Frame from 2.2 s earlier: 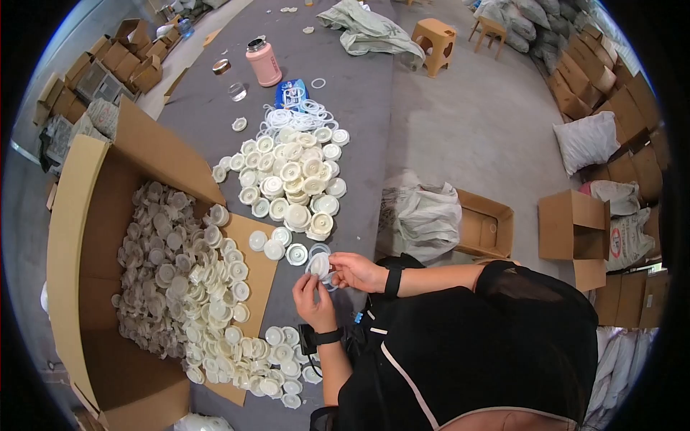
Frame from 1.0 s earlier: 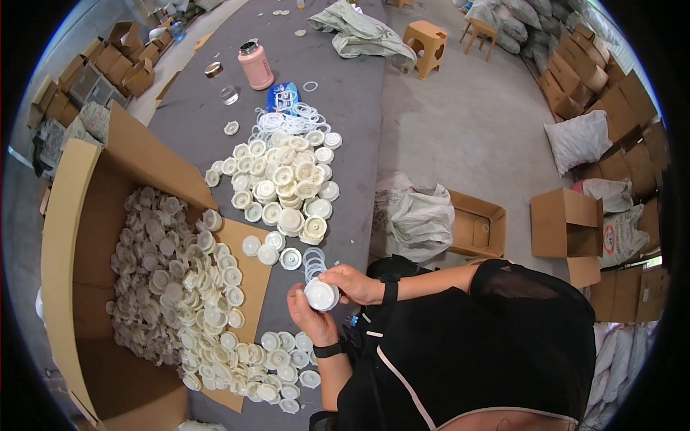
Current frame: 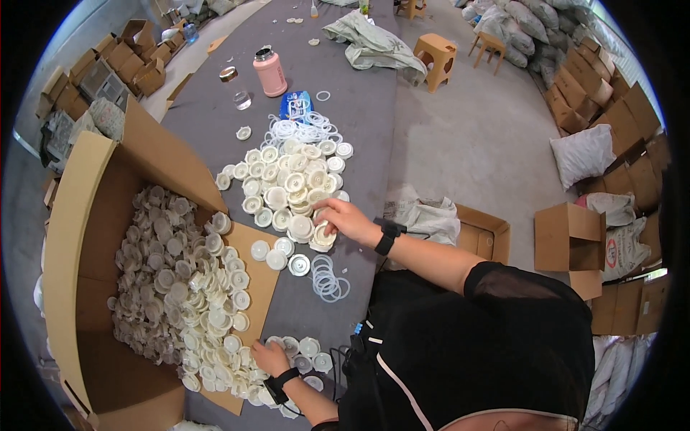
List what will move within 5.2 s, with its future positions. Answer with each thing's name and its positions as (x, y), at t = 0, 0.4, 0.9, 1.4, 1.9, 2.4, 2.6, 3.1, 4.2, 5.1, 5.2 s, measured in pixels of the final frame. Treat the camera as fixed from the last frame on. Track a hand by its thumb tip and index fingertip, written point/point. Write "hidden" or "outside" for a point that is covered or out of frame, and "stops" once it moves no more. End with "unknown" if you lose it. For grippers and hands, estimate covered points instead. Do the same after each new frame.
white plastic lid: hidden (247, 351) (308, 298) (336, 274) (331, 279) (330, 271) (324, 278) (312, 273) (320, 297) (318, 277) (294, 218)
translucent sealing ring: hidden hidden hidden (320, 278) (321, 280) (316, 282) (306, 277) (307, 274) (321, 299) (319, 279) hidden
left hand: (267, 342)/(257, 340) (261, 348)/(255, 341) (294, 302)/(286, 296) (324, 285)/(314, 277) (325, 294)/(320, 291) (311, 290)/(310, 290) (297, 287)/(300, 287) (300, 288)/(302, 291) (296, 298)/(307, 294) (294, 314)/(294, 314) (284, 337)/(270, 333)
right hand: (323, 212)/(316, 211) (330, 246)/(322, 241) (319, 267)/(314, 261) (343, 271)/(342, 268) (340, 290)/(331, 280) (332, 270)/(331, 272) (326, 277)/(324, 280) (326, 273)/(322, 275) (329, 281)/(324, 293) (317, 262)/(320, 273) (311, 214)/(307, 217)

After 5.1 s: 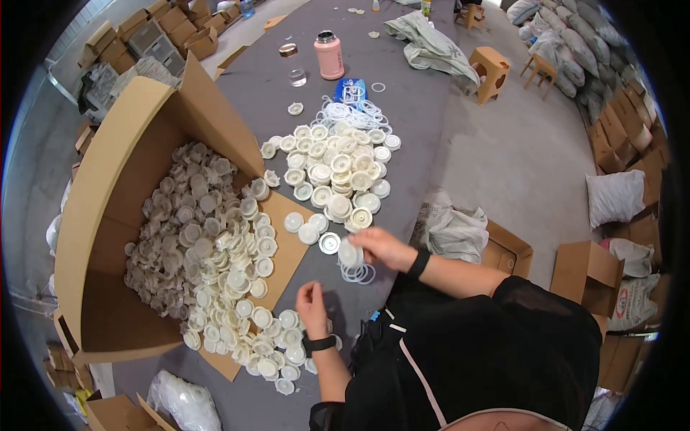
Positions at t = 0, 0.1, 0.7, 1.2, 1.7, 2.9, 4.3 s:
white plastic lid: (350, 252) (339, 191) hidden hidden hidden hidden hidden
white plastic lid: hidden hidden (313, 283) (351, 259) (355, 252) (338, 252) (358, 296)
translucent sealing ring: hidden hidden hidden hidden (337, 259) (335, 251) (362, 297)
left hand: (317, 286)/(317, 286) (300, 308)/(287, 302) (324, 288)/(304, 277) (343, 268)/(335, 263) (325, 263)/(326, 264) (328, 266)/(332, 259) (341, 272)/(344, 272)
right hand: (352, 237)/(353, 249) (355, 189)/(350, 192) (337, 289)/(334, 290) (362, 254)/(358, 256) (364, 249)/(363, 252) (357, 251)/(352, 254) (356, 272)/(363, 291)

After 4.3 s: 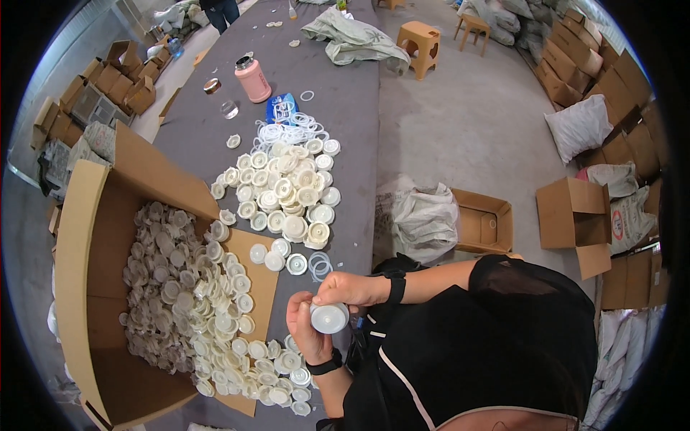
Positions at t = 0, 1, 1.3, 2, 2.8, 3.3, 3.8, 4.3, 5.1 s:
white plastic lid: (329, 317) (293, 227) (293, 227) (293, 227) (293, 227) (293, 227) (293, 227) hidden hidden
white plastic lid: hidden (295, 342) (296, 343) (345, 268) (326, 276) (323, 277) (312, 275) (309, 281) (299, 294)
translucent sealing ring: hidden hidden hidden (320, 271) (321, 277) (322, 279) (312, 277) (308, 283) (299, 296)
left hand: (302, 301)/(306, 299) (295, 342)/(286, 339) (293, 340)/(288, 339) (318, 277)/(312, 271) (314, 287)/(310, 287) (323, 293)/(321, 291) (320, 290)/(307, 287) (308, 291)/(304, 288) (296, 305)/(299, 296)
right hand: (314, 298)/(328, 313) (321, 235)/(315, 239) (322, 292)/(324, 300) (350, 263)/(348, 261) (333, 265)/(329, 270) (332, 268)/(324, 275) (325, 277)/(320, 274) (319, 290)/(313, 279) (311, 298)/(308, 299)

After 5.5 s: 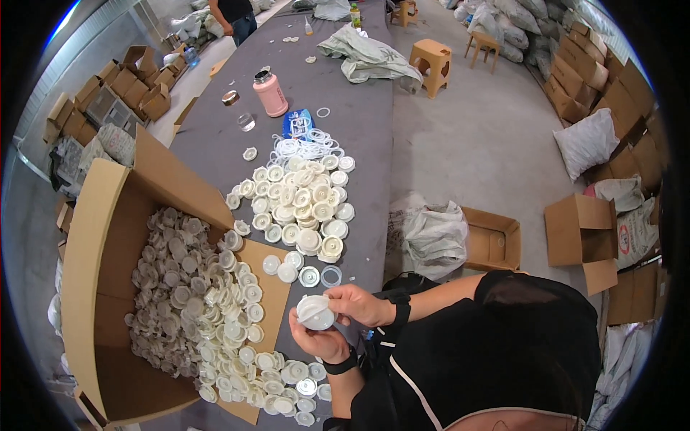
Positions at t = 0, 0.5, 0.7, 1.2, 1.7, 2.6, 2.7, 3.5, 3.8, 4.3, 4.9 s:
white plastic lid: (315, 312) (327, 307) (334, 315) (335, 292) hidden hidden hidden hidden hidden hidden hidden
white plastic lid: hidden hidden hidden hidden (320, 346) (356, 274) (344, 276) (338, 278) (327, 288) (310, 302) (313, 308)
translucent sealing ring: (317, 317) (329, 309) (335, 317) (336, 294) hidden hidden hidden hidden hidden hidden hidden
translucent sealing ring: hidden hidden hidden hidden hidden (326, 279) (327, 282) (325, 302) (313, 307) (309, 304) (316, 312)
translucent sealing ring: hidden hidden hidden hidden hidden hidden (333, 283) (331, 304) (341, 301) (348, 314) (352, 318)
left hand: (298, 321)/(309, 308) (305, 319)/(321, 311) (307, 319)/(324, 317) (310, 317)/(317, 316) (329, 348)/(313, 342) (322, 285)/(319, 284) (322, 291)/(321, 289) (317, 309)/(319, 310) (308, 316)/(308, 317) (302, 317)/(304, 318) (304, 323)/(301, 314)
right hand: (327, 298)/(323, 310) (329, 282)/(328, 302) (329, 289)/(332, 308) (325, 275)/(332, 286) (333, 292)/(333, 296) (360, 271)/(359, 275) (350, 276)/(350, 279) (341, 278)/(340, 280) (332, 284)/(333, 288) (324, 301)/(322, 302) (325, 299)/(324, 306)

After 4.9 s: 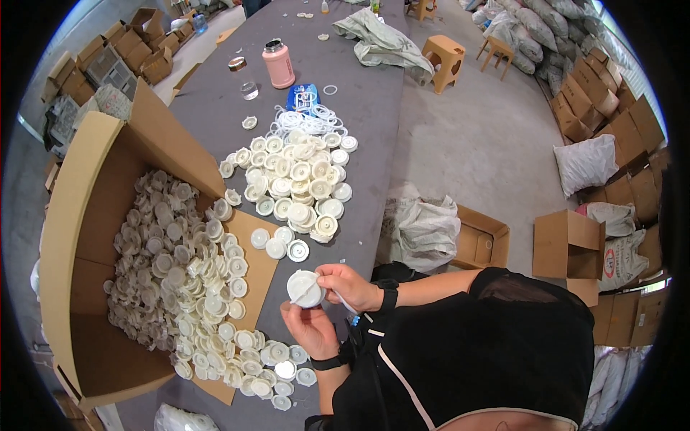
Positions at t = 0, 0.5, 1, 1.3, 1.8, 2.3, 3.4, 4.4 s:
white plastic lid: (305, 289) (335, 301) (328, 253) (325, 272) (301, 189) hidden hidden hidden
white plastic lid: hidden hidden hidden hidden hidden (238, 305) (298, 282) (293, 292)
translucent sealing ring: (307, 293) (336, 304) (328, 255) (326, 273) (302, 190) hidden hidden hidden
translucent sealing ring: (345, 303) (372, 296) (359, 248) (348, 256) (335, 193) (334, 312) (283, 295) (291, 295)
left hand: (293, 304)/(291, 294) (300, 297)/(296, 295) (314, 267)/(303, 248) (307, 267)/(309, 264) (286, 308)/(285, 307) (250, 306)/(235, 305) (285, 308)/(284, 307) (298, 308)/(293, 304)
right hand: (319, 280)/(317, 288) (335, 282)/(336, 298) (319, 232)/(328, 247) (319, 255)/(326, 263) (317, 176)/(315, 184) (313, 292)/(310, 296) (301, 275)/(298, 282) (298, 295)/(294, 296)

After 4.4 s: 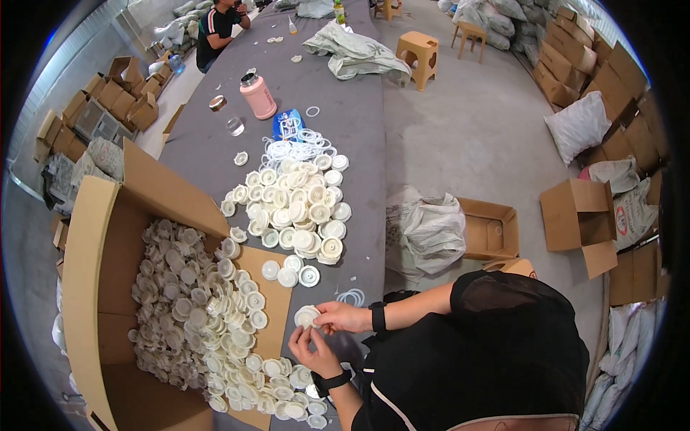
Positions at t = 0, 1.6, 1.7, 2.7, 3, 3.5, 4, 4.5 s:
white plastic lid: (308, 318) (313, 334) (312, 333) (315, 317) (309, 262) (308, 277) stops
white plastic lid: hidden hidden hidden hidden (307, 372) (305, 362) (347, 300) (345, 231)
translucent sealing ring: (307, 321) (311, 336) (311, 335) (313, 319) hidden hidden hidden hidden
left hand: (316, 332)/(311, 329) (293, 339)/(307, 332) (293, 339)/(306, 331) (315, 333)/(307, 329) (315, 367)/(300, 366) (302, 369)/(300, 370) (333, 312)/(330, 311) (340, 311)/(336, 311)
right hand: (314, 320)/(310, 321) (310, 320)/(312, 331) (310, 318)/(311, 329) (320, 319)/(321, 318) (317, 266)/(314, 260) (332, 330)/(327, 323) (350, 291)/(349, 296) (352, 222)/(350, 230)

